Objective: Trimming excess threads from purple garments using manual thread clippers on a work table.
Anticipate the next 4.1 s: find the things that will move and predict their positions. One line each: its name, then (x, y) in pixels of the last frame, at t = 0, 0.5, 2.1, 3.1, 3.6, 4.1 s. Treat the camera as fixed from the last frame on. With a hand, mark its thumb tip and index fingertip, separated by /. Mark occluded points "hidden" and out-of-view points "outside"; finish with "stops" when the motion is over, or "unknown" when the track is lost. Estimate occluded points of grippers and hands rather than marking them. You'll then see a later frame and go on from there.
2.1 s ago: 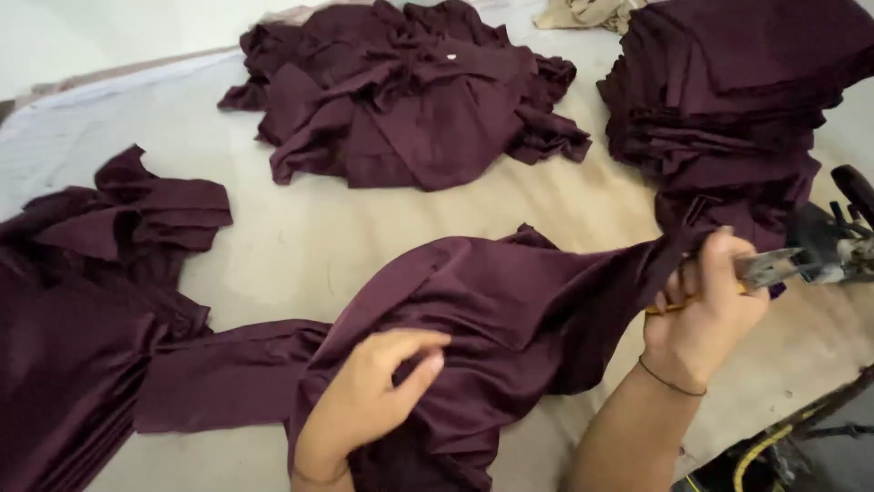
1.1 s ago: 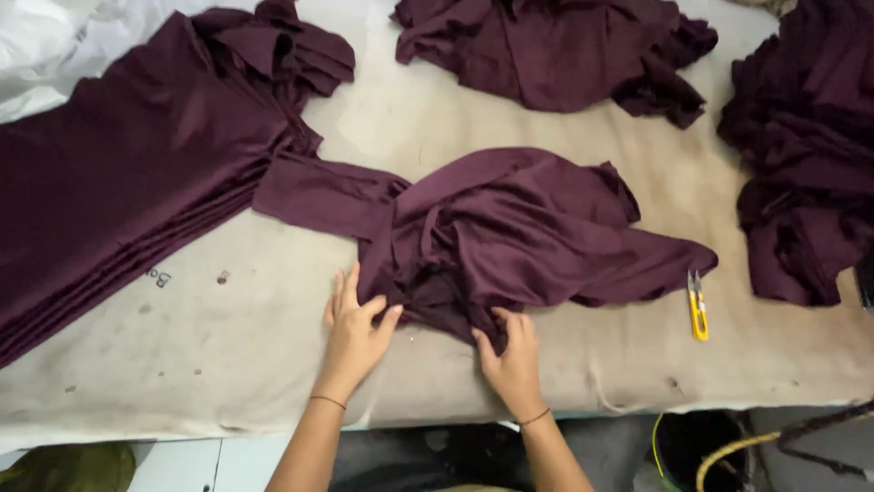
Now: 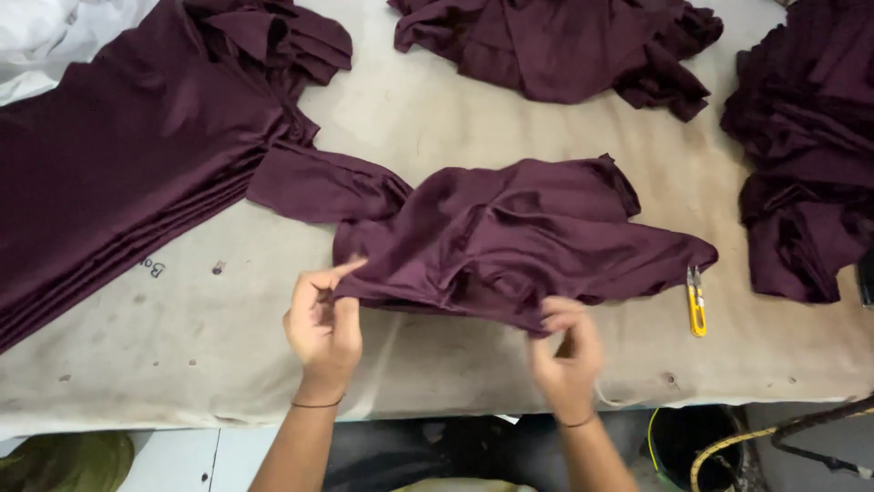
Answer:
purple satin long-sleeved blouse: (485, 239) (471, 254) (466, 143) (518, 62) (506, 255) (464, 254)
left hand: (344, 293)/(350, 292) (334, 182)/(304, 194) outside outside outside (260, 84)/(197, 62)
right hand: (539, 324)/(547, 333) (626, 271)/(645, 186) (610, 230)/(656, 111) unknown

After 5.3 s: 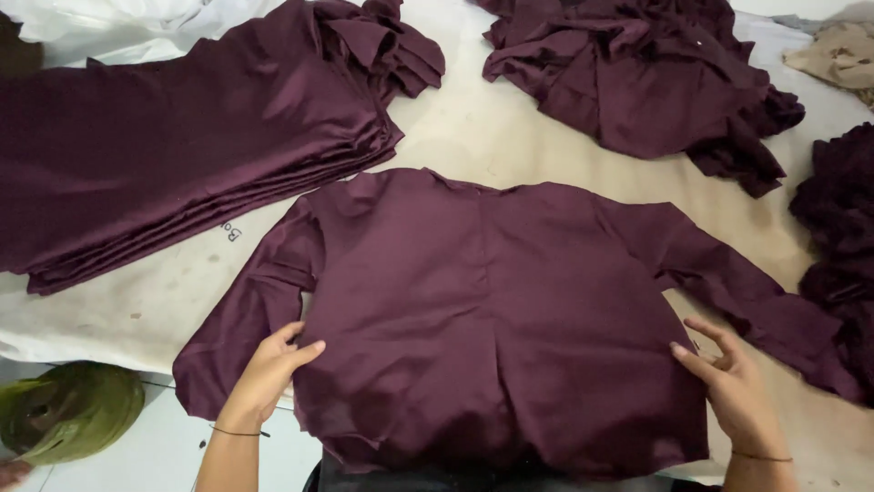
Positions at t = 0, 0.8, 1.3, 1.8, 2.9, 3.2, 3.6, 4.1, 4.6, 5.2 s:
purple satin long-sleeved blouse: (492, 321) (480, 328) (277, 133) (88, 19) (278, 110) stops
purple satin long-sleeved blouse: (655, 102) (655, 102) (655, 102) (655, 102) (655, 102) (646, 93) (633, 105) (595, 212) (513, 279) (509, 276)
yellow thread clippers: (725, 376) (725, 376) (725, 376) (725, 376) (725, 376) (725, 376) (725, 376) (725, 376) (706, 391) (627, 358)
left hand: (322, 344)/(321, 322) (244, 331)/(237, 315) outside outside (421, 241)/(413, 217) (428, 250)/(421, 229) (431, 250)/(419, 228) (435, 290)/(421, 274) (293, 357)/(261, 352) (464, 270)/(469, 249)

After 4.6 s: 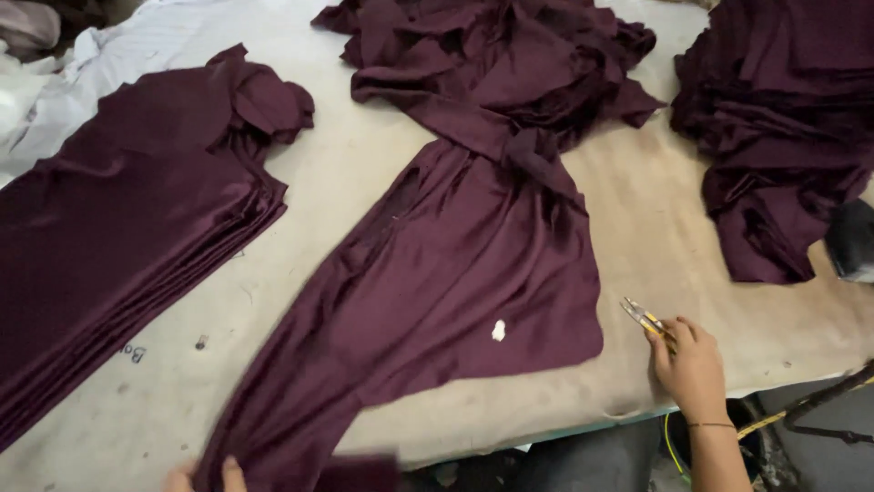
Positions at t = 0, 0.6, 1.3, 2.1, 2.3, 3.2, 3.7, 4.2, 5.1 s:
purple satin long-sleeved blouse: (444, 287) (428, 292) (401, 299) (403, 296) (418, 292) (414, 227) (399, 230) (393, 224) (391, 225)
yellow thread clippers: (651, 325) (571, 324) (480, 418) (542, 198) (516, 224) (517, 207) (515, 176) (494, 193) (488, 206)
left hand: (246, 453)/(210, 462) (389, 299)/(386, 277) (431, 444)/(426, 423) (282, 352)/(230, 297) (425, 286)/(395, 209) (474, 249)/(478, 249) (449, 216)/(459, 230) (435, 202)/(447, 198) (440, 207)/(449, 198)
right hand: (653, 337)/(662, 323) (553, 330)/(564, 343) (441, 423)/(434, 422) (518, 213)/(517, 207) (496, 235)/(490, 231) (493, 238)/(491, 229) (526, 185)/(501, 174) (490, 209)/(463, 189) (478, 219)/(490, 189)

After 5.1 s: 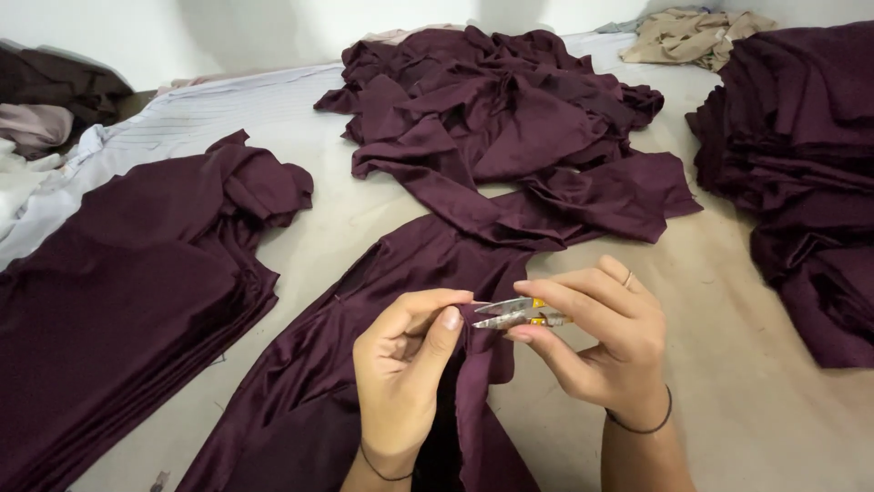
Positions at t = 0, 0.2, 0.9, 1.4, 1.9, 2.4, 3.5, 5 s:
purple satin long-sleeved blouse: (389, 355) (390, 355) (388, 353) (379, 347) (409, 360) (413, 343) (422, 340) (426, 347)
yellow thread clippers: (526, 313) (520, 318) (519, 327) (469, 332) (591, 301) (557, 273) (537, 307) (548, 346)
left hand: (457, 312)/(468, 298) (459, 313)/(472, 299) (438, 304)/(449, 298) (407, 299)/(419, 302) (448, 355)/(442, 358) (449, 304)/(438, 283) (470, 325)/(464, 302) (484, 325)/(496, 322)
right hand: (511, 327)/(523, 286) (506, 334)/(518, 291) (451, 400)/(503, 342) (407, 401)/(431, 356) (525, 308)/(544, 326) (544, 282)/(535, 256) (534, 313)/(534, 295) (541, 363)/(537, 340)

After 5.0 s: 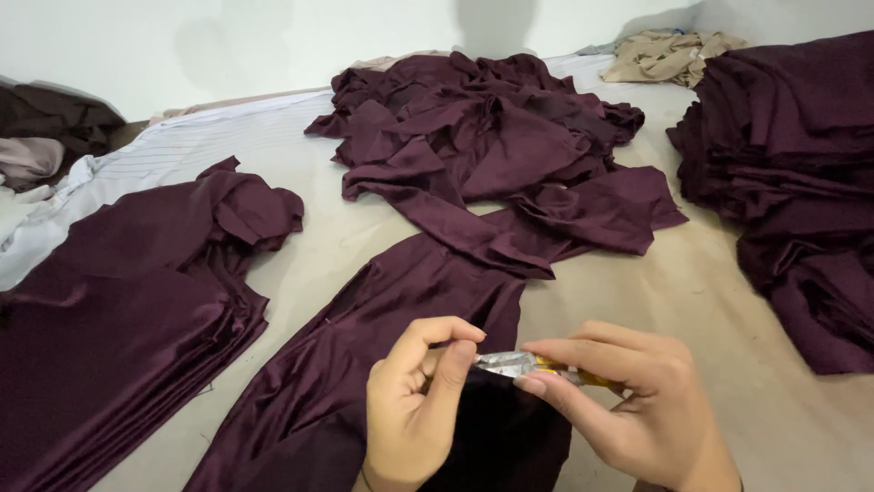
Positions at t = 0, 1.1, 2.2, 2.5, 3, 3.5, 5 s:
purple satin long-sleeved blouse: (410, 369) (399, 368) (413, 363) (448, 361) (444, 366) (422, 370) (430, 366)
yellow thread clippers: (533, 364) (529, 316) (560, 379) (707, 272) (677, 245) (572, 300) (551, 260)
left hand: (467, 345)/(480, 341) (416, 332)/(435, 337) (413, 343)/(408, 404) (402, 339)/(387, 345) (374, 341)/(377, 342) (452, 359)/(450, 346) (388, 314)/(395, 310)
right hand: (526, 382)/(521, 358) (485, 339)/(508, 343) (550, 312)/(554, 310) (666, 236)/(670, 257) (629, 241)/(658, 206) (507, 317)/(508, 318) (532, 277)/(520, 244)

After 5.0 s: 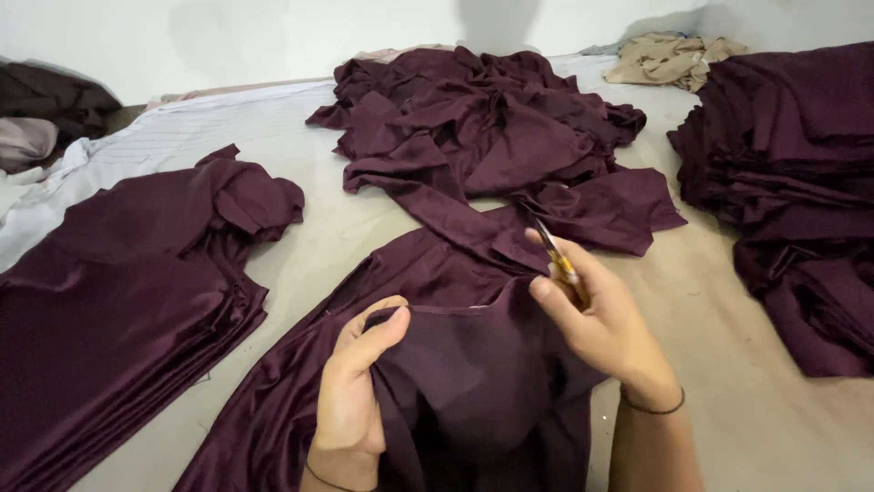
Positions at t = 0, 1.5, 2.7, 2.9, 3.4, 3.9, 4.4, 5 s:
purple satin long-sleeved blouse: (437, 362) (433, 362) (436, 361) (436, 362) (439, 363) (483, 376) (474, 377) (453, 374)
yellow thread clippers: (560, 260) (545, 331) (557, 315) (602, 280) (565, 320) (694, 247) (709, 243) (692, 239)
left hand: (396, 310)/(403, 306) (393, 328)/(421, 318) (406, 351)/(429, 336) (397, 339)/(421, 330) (446, 368)/(452, 334) (410, 344)/(420, 340) (419, 333)/(424, 323) (345, 308)/(361, 300)
right hand: (541, 277)/(528, 243) (541, 336)/(549, 304) (562, 324)/(563, 293) (607, 304)/(582, 264) (528, 320)/(537, 320) (637, 245)/(655, 251) (661, 230)/(672, 263) (643, 241)/(662, 275)

